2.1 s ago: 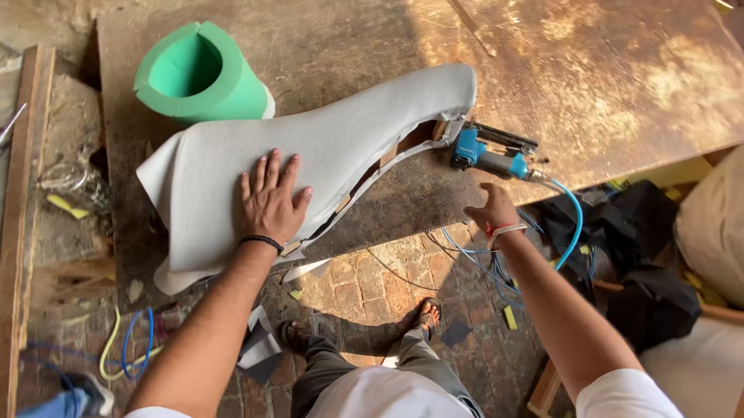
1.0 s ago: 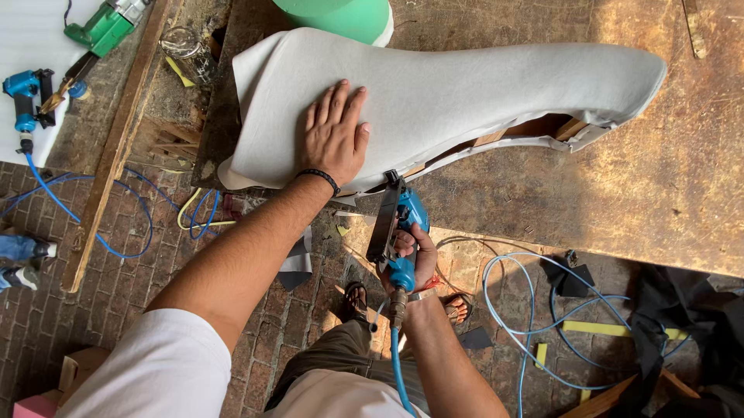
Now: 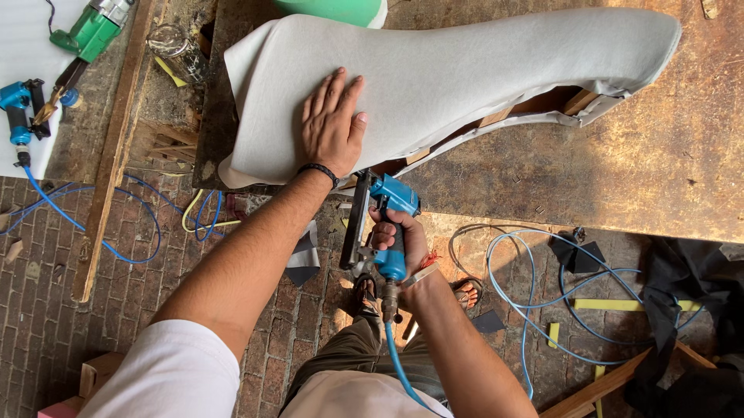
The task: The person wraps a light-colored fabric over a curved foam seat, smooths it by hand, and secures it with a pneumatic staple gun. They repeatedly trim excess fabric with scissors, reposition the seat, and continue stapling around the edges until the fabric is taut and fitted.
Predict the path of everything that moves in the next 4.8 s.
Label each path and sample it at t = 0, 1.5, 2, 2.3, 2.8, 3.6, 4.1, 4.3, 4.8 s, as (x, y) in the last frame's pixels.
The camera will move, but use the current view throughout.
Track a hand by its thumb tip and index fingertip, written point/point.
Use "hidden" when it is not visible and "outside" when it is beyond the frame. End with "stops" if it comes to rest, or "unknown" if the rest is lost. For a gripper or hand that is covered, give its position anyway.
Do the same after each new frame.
blue pneumatic staple gun: (384, 223) (352, 290) (321, 251) (323, 249) (308, 249) (303, 250) (295, 256) (299, 256) (322, 262)
left hand: (363, 113)/(357, 76) (316, 158)/(324, 118) (320, 174)/(333, 136) unknown
right hand: (389, 211)/(376, 213) (359, 288)/(363, 286) (348, 256)/(329, 251) (343, 256)/(332, 272) (330, 246)/(309, 238) (304, 251)/(297, 234) (290, 256)/(288, 236) (297, 258)/(296, 244) (320, 284)/(329, 239)

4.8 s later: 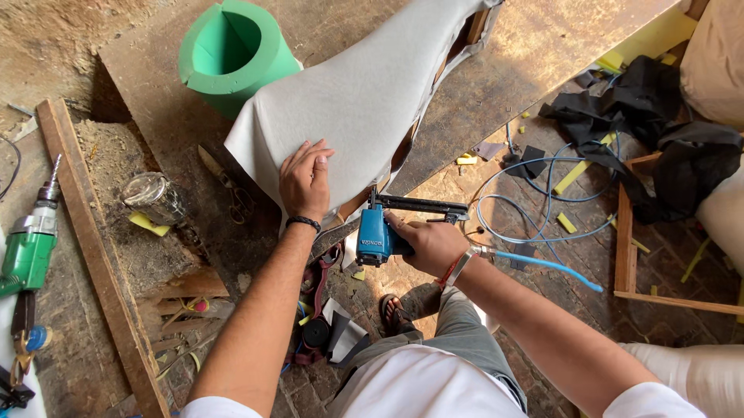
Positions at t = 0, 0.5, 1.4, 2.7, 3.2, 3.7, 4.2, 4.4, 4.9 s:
seat covered in light grey fabric: (355, 104) (355, 104) (355, 104) (350, 87) (338, 95) (355, 92) (360, 86) (350, 56) (341, 42)
blue pneumatic staple gun: (398, 232) (393, 222) (518, 175) (522, 39) (529, 27) stops
left hand: (321, 156)/(331, 152) (314, 153)/(325, 150) (402, 113)/(365, 83) outside (364, 80)/(324, 74) (262, 168)/(245, 197) (315, 200)/(318, 217) (368, 193)/(366, 202) (431, 135)/(401, 121)
right hand: (407, 256)/(388, 212) (402, 247)/(396, 209) (517, 198)/(519, 167) (519, 65)/(509, 36) (475, 55)/(462, 53) (413, 59)/(410, 73) (385, 14)/(400, 48) outside outside/(337, 7)

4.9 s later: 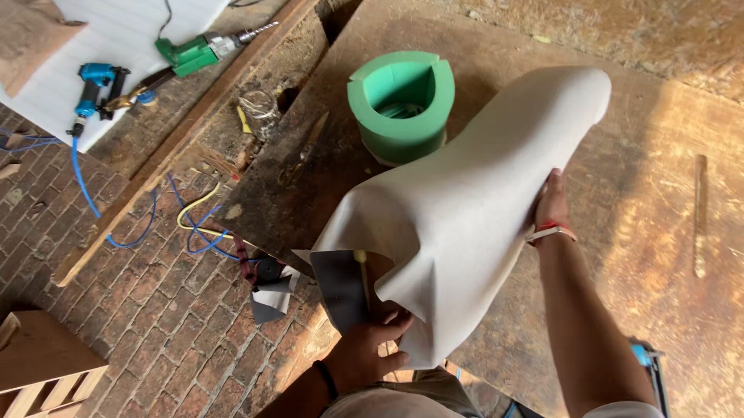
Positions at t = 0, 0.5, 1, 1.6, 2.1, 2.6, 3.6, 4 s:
seat covered in light grey fabric: (471, 209) (515, 251) (512, 279) (513, 260) (511, 266) (512, 279) (517, 263) (519, 258)
left hand: (404, 359)/(410, 316) (456, 350)/(472, 334) (548, 310)/(551, 272) (535, 282)/(536, 252) (530, 276)/(538, 248) (530, 306)/(559, 273) (459, 318)/(480, 324) (451, 323)/(470, 328)
right hand: (554, 170)/(530, 171) (558, 319)/(566, 294) (475, 350)/(475, 346) (481, 305)/(474, 315) (472, 326)/(476, 307) (463, 336)/(461, 333) (455, 389)/(458, 376) (479, 344)/(483, 353)

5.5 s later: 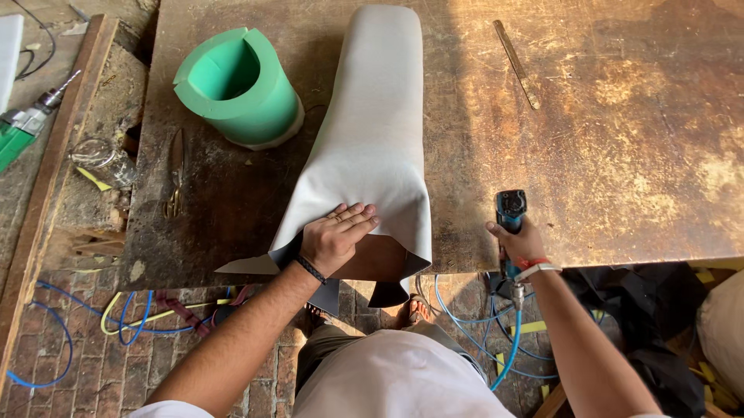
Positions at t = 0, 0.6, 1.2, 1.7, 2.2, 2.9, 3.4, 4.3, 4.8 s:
seat covered in light grey fabric: (370, 145) (370, 145) (370, 145) (370, 145) (370, 145) (370, 145) (370, 145) (358, 135) (341, 129)
blue pneumatic staple gun: (510, 226) (407, 258) (397, 245) (387, 247) (372, 248) (380, 243) (451, 298) (495, 185) (499, 202)
left hand: (358, 220)/(374, 219) (374, 244)/(387, 238) (344, 229)/(362, 220) (331, 227)/(339, 222) (337, 227)/(346, 220) (336, 226)/(348, 224) (310, 245)/(327, 246) (385, 206)/(357, 169) (332, 263)/(327, 242)
right hand: (485, 224)/(500, 224) (396, 286)/(401, 288) (387, 274)/(399, 273) (377, 273)/(390, 266) (364, 275)/(376, 270) (369, 268)/(381, 264) (424, 315)/(434, 301) (461, 187)/(467, 174) (327, 176)/(312, 156)

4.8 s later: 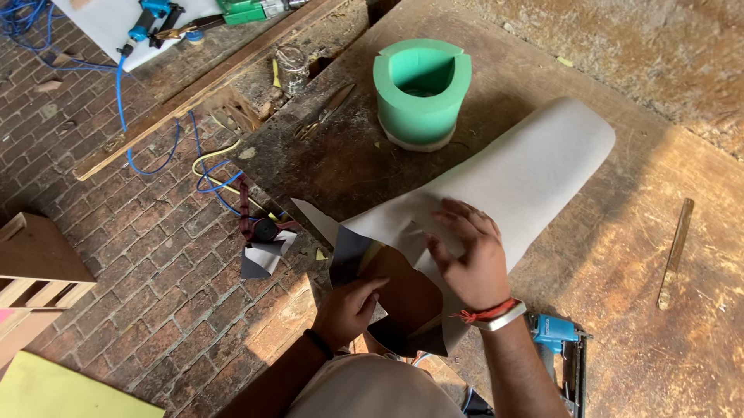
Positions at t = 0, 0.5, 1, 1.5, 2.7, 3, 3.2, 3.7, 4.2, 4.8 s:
seat covered in light grey fabric: (477, 209) (480, 223) (482, 238) (487, 247) (479, 226) stops
large metal scissors: (324, 113) (324, 113) (326, 126) (322, 141) outside outside (422, 417) (425, 417) (431, 386) (444, 400)
left hand: (375, 296)/(386, 277) (320, 211)/(326, 196) (333, 157)/(331, 133) (329, 161)/(324, 162) (428, 307)/(441, 318) (446, 294)/(442, 298) (449, 299)/(443, 301) (451, 288)/(446, 286) (446, 303)/(447, 304) (452, 319)/(450, 325)
right hand: (434, 238)/(437, 214) (454, 203)/(454, 199) (441, 233)/(445, 224) (438, 236)/(443, 226) outside outside outside outside (402, 391)/(406, 403) outside

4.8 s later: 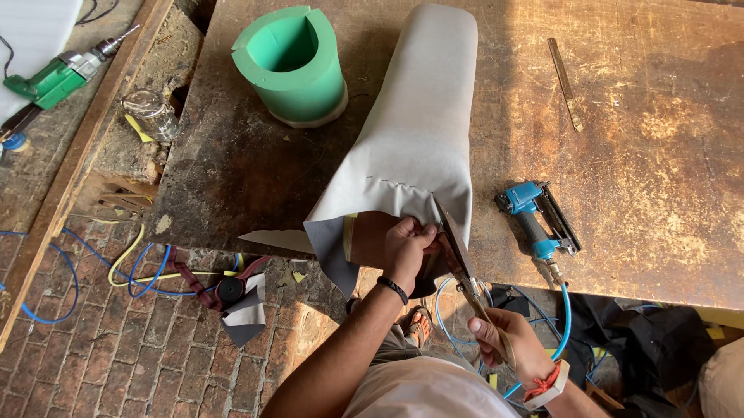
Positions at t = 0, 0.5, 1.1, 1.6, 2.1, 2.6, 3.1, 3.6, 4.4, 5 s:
large metal scissors: (467, 282) (490, 289) (490, 219) (458, 194) (439, 176) (410, 121) (381, 152) (406, 190) (524, 140) (513, 124)
strip of light grey fabric: hidden hidden (407, 210) (398, 208) (398, 206) (407, 216) (386, 256) (172, 273) hidden hidden
left hand: (433, 225)/(434, 231) (436, 234)/(434, 239) (423, 216)/(421, 223) (414, 216)/(415, 221) (420, 221)/(419, 220) (434, 236)/(432, 231) (402, 288)/(397, 284) (218, 285)/(218, 278) (331, 198)/(322, 192) (373, 203)/(378, 196)
right hand: (469, 318)/(473, 333) (497, 335)/(513, 354) (525, 235)/(544, 249) (488, 205)/(512, 216) (470, 187)/(497, 189) (453, 106)/(474, 71) (421, 137)/(433, 109) (439, 226)/(453, 229) (507, 151)/(507, 168) (437, 220)/(475, 187)

